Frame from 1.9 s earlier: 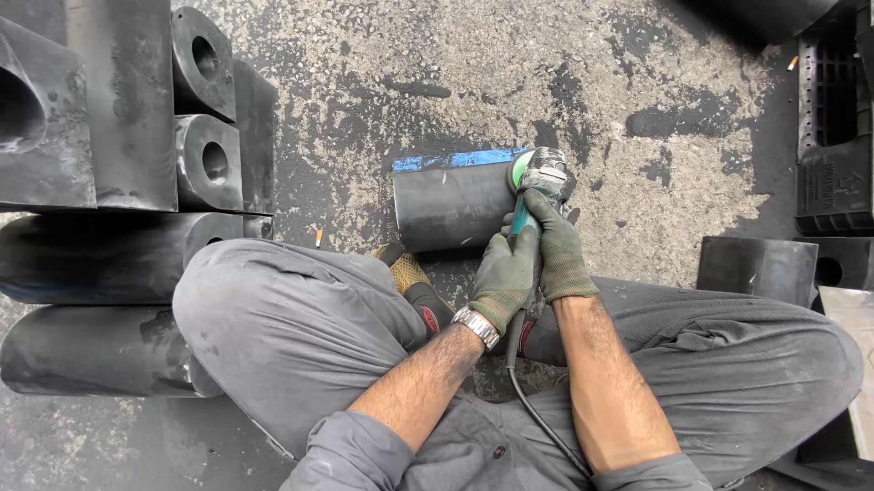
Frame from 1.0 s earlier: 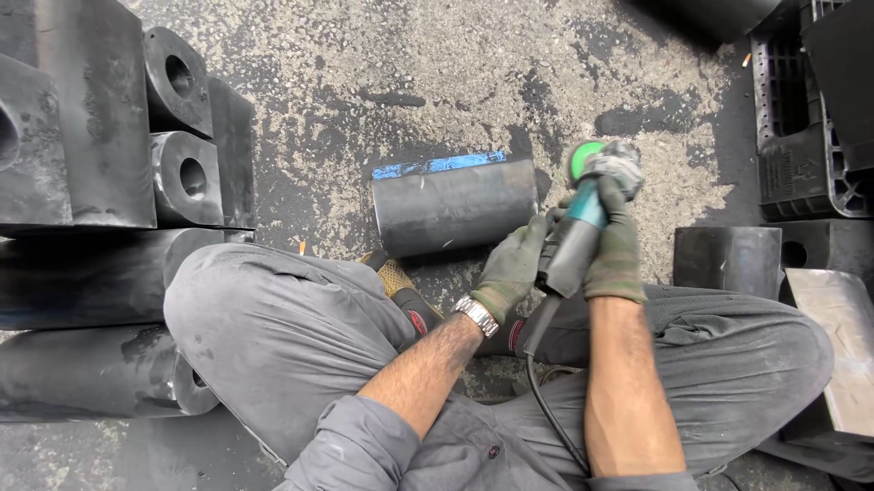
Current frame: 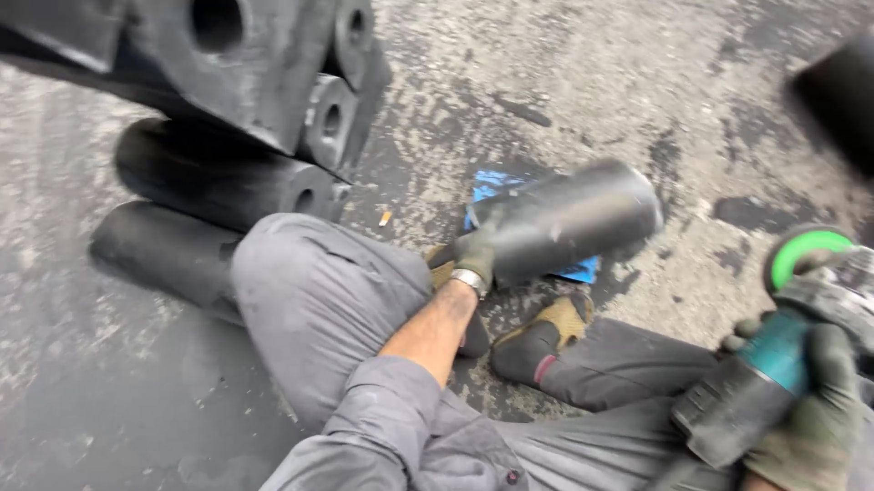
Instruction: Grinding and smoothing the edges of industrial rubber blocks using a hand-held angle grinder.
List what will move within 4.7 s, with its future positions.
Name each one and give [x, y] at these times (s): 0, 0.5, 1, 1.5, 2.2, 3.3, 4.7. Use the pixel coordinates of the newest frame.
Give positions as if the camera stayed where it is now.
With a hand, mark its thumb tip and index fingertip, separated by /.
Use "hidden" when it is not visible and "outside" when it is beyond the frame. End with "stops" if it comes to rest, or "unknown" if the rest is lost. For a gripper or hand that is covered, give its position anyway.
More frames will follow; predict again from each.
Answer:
teal angle grinder with green disc: [778, 348] [792, 363] [784, 363] [780, 363] [767, 366] [790, 375] [786, 371]
black D-shaped rubber block with hole: [567, 222] [567, 212] [573, 218] [570, 225] [592, 218] [565, 146] [552, 134]
left hand: [503, 212]/[491, 233] [499, 225]/[498, 240] [503, 225]/[495, 248] [501, 224]/[490, 253] [509, 183]/[514, 198] [469, 120]/[466, 140] [477, 132]/[457, 153]
right hand: [835, 342]/[774, 329] [837, 353]/[785, 334] [822, 349]/[774, 330] [816, 348]/[777, 329] [798, 348]/[756, 328] [818, 355]/[779, 344] [808, 350]/[768, 344]

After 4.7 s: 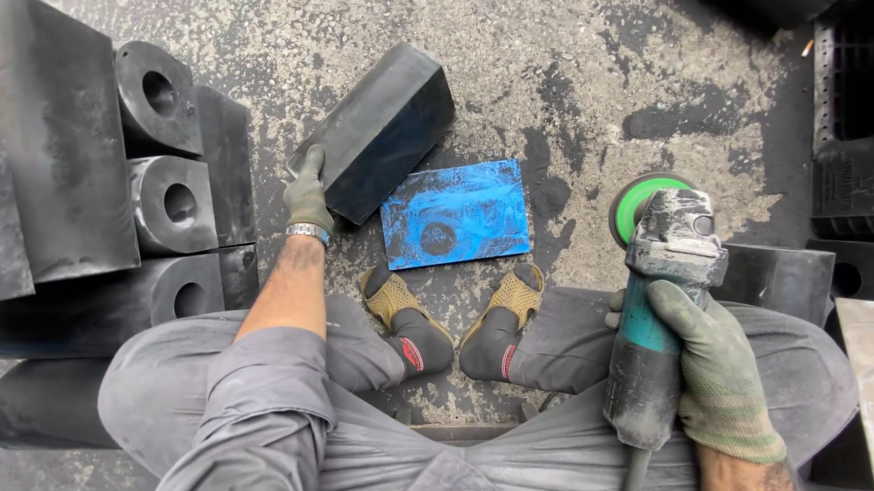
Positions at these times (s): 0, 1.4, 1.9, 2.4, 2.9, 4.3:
teal angle grinder with green disc: [655, 311] [674, 316] [666, 321] [657, 320] [649, 323] [668, 314]
black D-shaped rubber block with hole: [376, 134] [397, 158] [374, 185] [324, 180] [294, 207] [506, 204]
left hand: [321, 148]/[320, 171] [426, 140]/[435, 95] [378, 223]/[379, 173] [340, 178]/[328, 184] [330, 225]/[276, 199] [542, 235]/[520, 154]
right hand: [665, 287]/[639, 284] [678, 292]/[655, 290] [670, 293]/[650, 288] [659, 295]/[641, 284] [656, 295]/[635, 277] [681, 293]/[646, 287]

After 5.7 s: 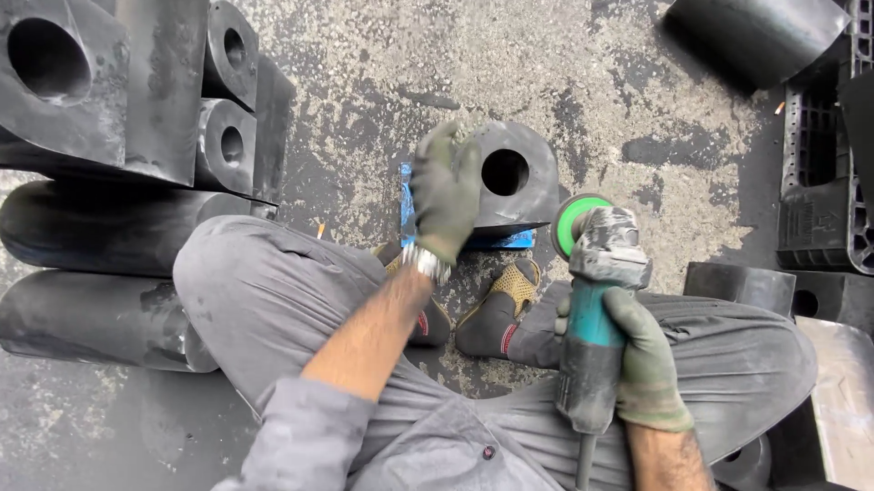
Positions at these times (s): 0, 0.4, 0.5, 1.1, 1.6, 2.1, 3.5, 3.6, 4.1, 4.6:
teal angle grinder with green disc: [597, 311] [570, 315] [560, 310] [552, 300] [551, 298] [555, 297] [545, 286] [551, 285] [547, 282] [537, 287]
left hand: [474, 146]/[458, 128] [527, 345]/[535, 348] [533, 353]/[547, 346] [535, 330]/[537, 366] [536, 331]/[549, 342] [538, 339]/[554, 332] [526, 308]/[536, 350] [531, 306]/[541, 346] [529, 315]/[549, 320] [520, 307]/[536, 331]
right hand: [622, 290]/[582, 280] [582, 294]/[551, 302] [573, 294]/[545, 305] [560, 280]/[535, 285] [555, 278]/[531, 287] [560, 277]/[537, 283] [547, 265]/[525, 267] [556, 265]/[534, 266] [554, 259]/[532, 265] [546, 263]/[523, 270]

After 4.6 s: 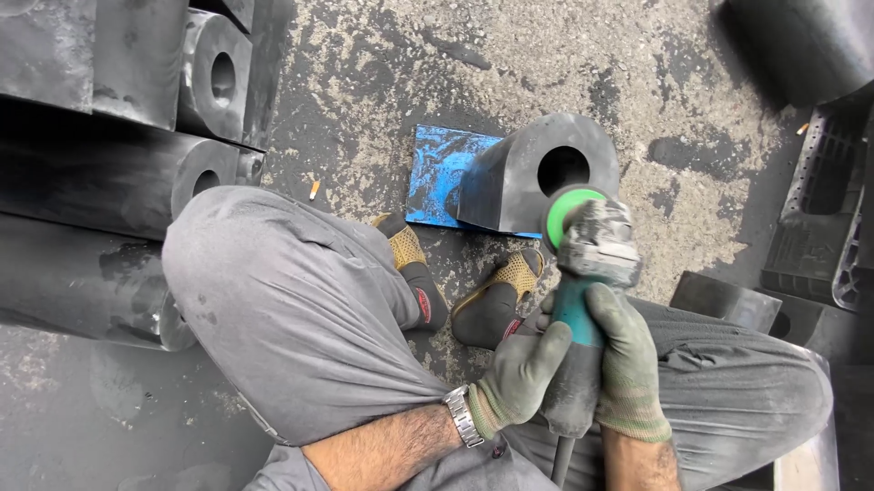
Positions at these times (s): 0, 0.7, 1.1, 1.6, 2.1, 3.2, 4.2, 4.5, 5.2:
teal angle grinder with green disc: [582, 310] [559, 308] [554, 315] [568, 320] [664, 348] [558, 394] [566, 370] [603, 354] [551, 341]
black D-shaped rubber block with hole: [544, 177] [544, 177] [544, 177] [544, 177] [544, 177] [541, 210] [541, 209] stops
left hand: [563, 331]/[565, 353] [541, 337]/[551, 372] [539, 346]/[538, 384] [549, 348]/[546, 388] [573, 272]/[548, 251] [547, 197]/[580, 142] [565, 174]/[573, 142] [564, 165]/[572, 140] [562, 137]/[565, 142]
right hand: [604, 288]/[566, 286] [566, 296]/[538, 294] [563, 307]/[540, 301] [576, 311]/[545, 301] [710, 353]/[651, 309] [555, 394]/[531, 388] [574, 362]/[548, 356] [607, 345]/[578, 331] [559, 335]/[538, 326]

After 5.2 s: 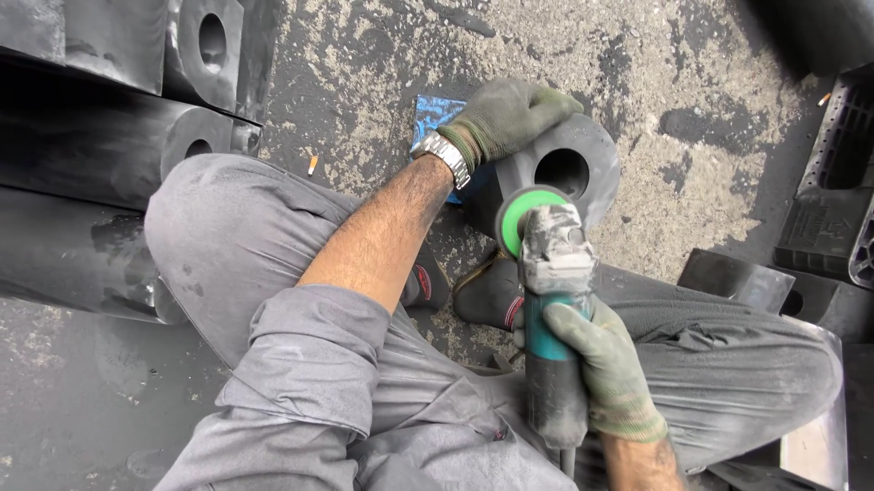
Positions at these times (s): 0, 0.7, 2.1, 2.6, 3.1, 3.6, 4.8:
teal angle grinder with green disc: [553, 316] [584, 327] [572, 340] [571, 362] [563, 374] [571, 367] [561, 362]
left hand: [569, 104]/[573, 112] [558, 80]/[561, 115] [554, 65]/[572, 116] [554, 64]/[566, 115] [554, 71]/[561, 113] [550, 70]/[559, 114] [567, 145]/[577, 74]
right hand: [561, 309]/[540, 302] [590, 315]/[560, 311] [578, 332]/[551, 320] [575, 355]/[546, 349] [565, 370]/[540, 363] [578, 362]/[552, 351] [563, 351]/[536, 348]

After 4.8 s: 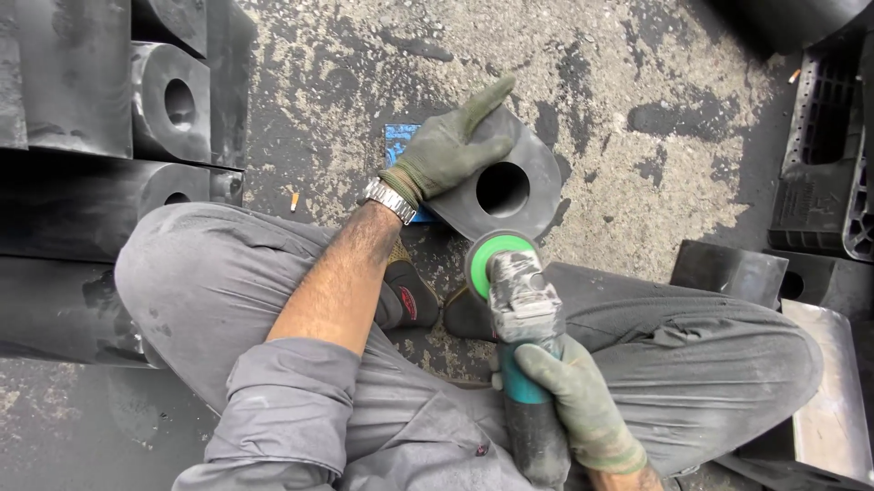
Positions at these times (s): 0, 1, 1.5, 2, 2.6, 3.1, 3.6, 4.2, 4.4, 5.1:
teal angle grinder with green disc: [526, 357] [575, 310] [572, 326] [570, 334] [535, 346] [532, 329] [534, 331] [588, 321] [581, 331] [499, 317]
black D-shaped rubber block with hole: [494, 184] [494, 181] [492, 179] [491, 179] [493, 178] [490, 175] [490, 173] [487, 171] [486, 174] [480, 173]
left hand: [507, 145]/[506, 77] [496, 121]/[496, 82] [495, 120]/[496, 82] [492, 119]/[492, 83] [494, 117]/[494, 79] [485, 113]/[495, 86] [484, 109]/[497, 84] [504, 143]/[467, 87] [492, 168]/[467, 91] [499, 105]/[481, 135]
right hand: [523, 346]/[503, 346] [582, 297]/[551, 297] [578, 314]/[546, 314] [574, 319]/[544, 319] [538, 334]/[514, 331] [532, 315]/[509, 317] [537, 313]/[513, 310] [608, 312]/[572, 292] [600, 331]/[563, 298] [485, 304]/[475, 310]

